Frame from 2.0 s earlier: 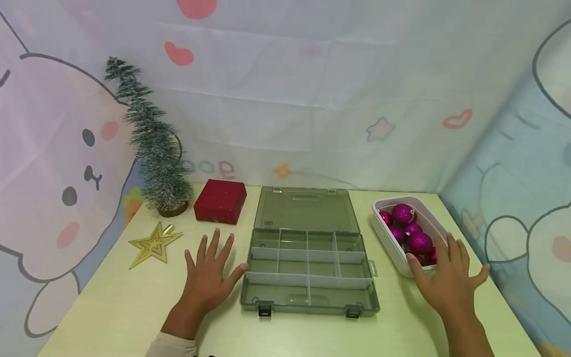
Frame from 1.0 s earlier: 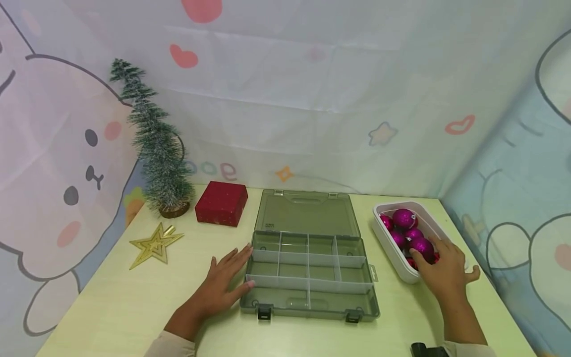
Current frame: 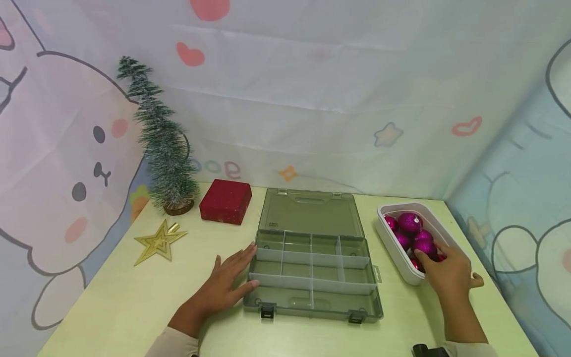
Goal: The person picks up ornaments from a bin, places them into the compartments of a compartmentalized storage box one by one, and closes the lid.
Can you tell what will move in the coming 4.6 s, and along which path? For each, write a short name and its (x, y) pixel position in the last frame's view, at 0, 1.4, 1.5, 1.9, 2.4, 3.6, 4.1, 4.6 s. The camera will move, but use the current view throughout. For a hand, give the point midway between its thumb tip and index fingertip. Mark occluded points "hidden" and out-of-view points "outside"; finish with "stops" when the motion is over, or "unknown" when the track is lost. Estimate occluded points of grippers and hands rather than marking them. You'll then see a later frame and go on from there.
matte magenta ball ornament: (425, 249) (422, 243) (419, 243) (414, 233) (386, 227) (323, 230) (304, 229) (297, 220)
right hand: (416, 240) (414, 239) (413, 239) (409, 230) (381, 223) (322, 225) (305, 224) (298, 215)

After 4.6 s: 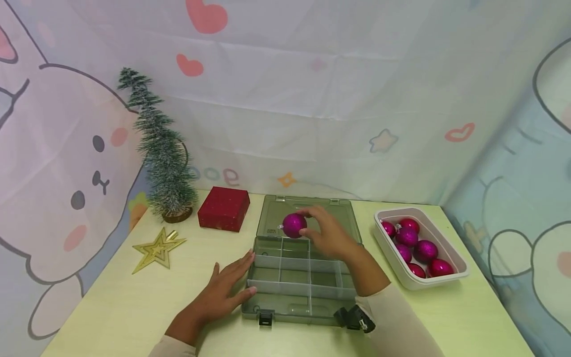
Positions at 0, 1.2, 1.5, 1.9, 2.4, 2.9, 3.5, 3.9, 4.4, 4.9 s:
matte magenta ball ornament: (294, 225) (270, 237) (269, 242) (269, 247) (268, 250) stops
right hand: (296, 220) (272, 231) (271, 235) (269, 239) (269, 241) (267, 243) (278, 230) (296, 222) (327, 221) (352, 224)

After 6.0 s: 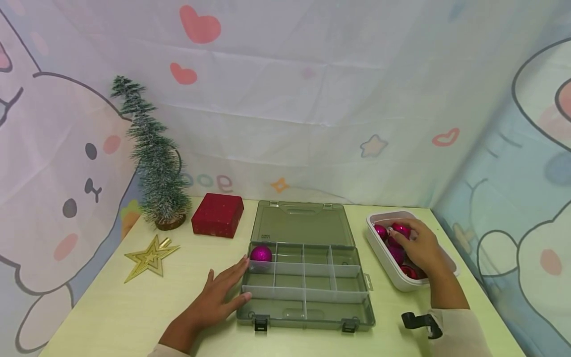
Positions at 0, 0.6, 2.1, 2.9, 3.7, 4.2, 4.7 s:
matte magenta ball ornament: (398, 238) (399, 237) (400, 231) (385, 221) (361, 219) (335, 220) (307, 230)
right hand: (383, 224) (389, 229) (392, 227) (378, 217) (356, 216) (332, 217) (304, 227)

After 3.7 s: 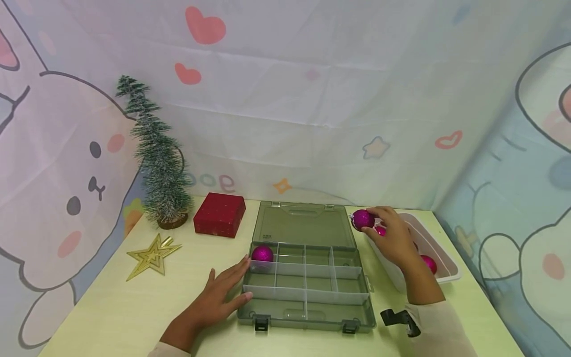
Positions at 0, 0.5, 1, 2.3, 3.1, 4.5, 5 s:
matte magenta ball ornament: (362, 220) (337, 221) (308, 231) (292, 248) (291, 255) stops
right hand: (358, 217) (333, 218) (305, 228) (290, 243) (290, 249) (314, 237) (342, 235)

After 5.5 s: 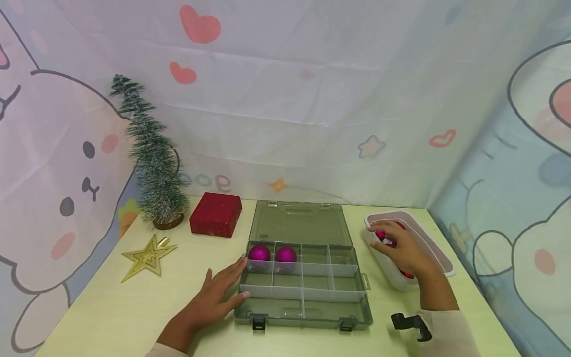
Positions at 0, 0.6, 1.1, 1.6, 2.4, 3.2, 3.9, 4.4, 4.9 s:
matte magenta ball ornament: (390, 252) (390, 252) (390, 252) (390, 252) (392, 247) (395, 233) (380, 229) (366, 232) (355, 233)
right hand: (363, 233) (383, 235) (382, 243) (380, 244) (379, 242) (387, 230) (376, 227) (363, 228) (351, 229)

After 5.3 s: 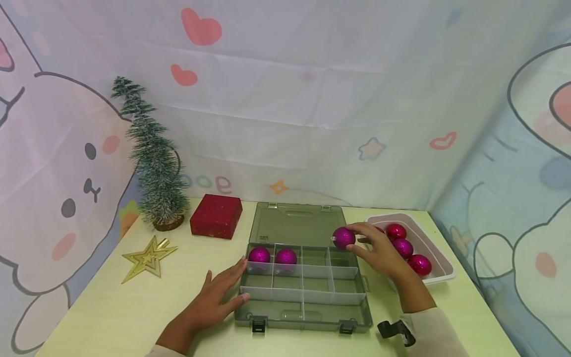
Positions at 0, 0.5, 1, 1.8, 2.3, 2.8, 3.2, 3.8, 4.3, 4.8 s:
matte magenta ball ornament: (344, 238) (332, 238) (320, 244) (317, 252) (316, 256) stops
right hand: (340, 233) (328, 233) (319, 238) (315, 245) (313, 250) (311, 251) (311, 252) (317, 242) (332, 232) (359, 235)

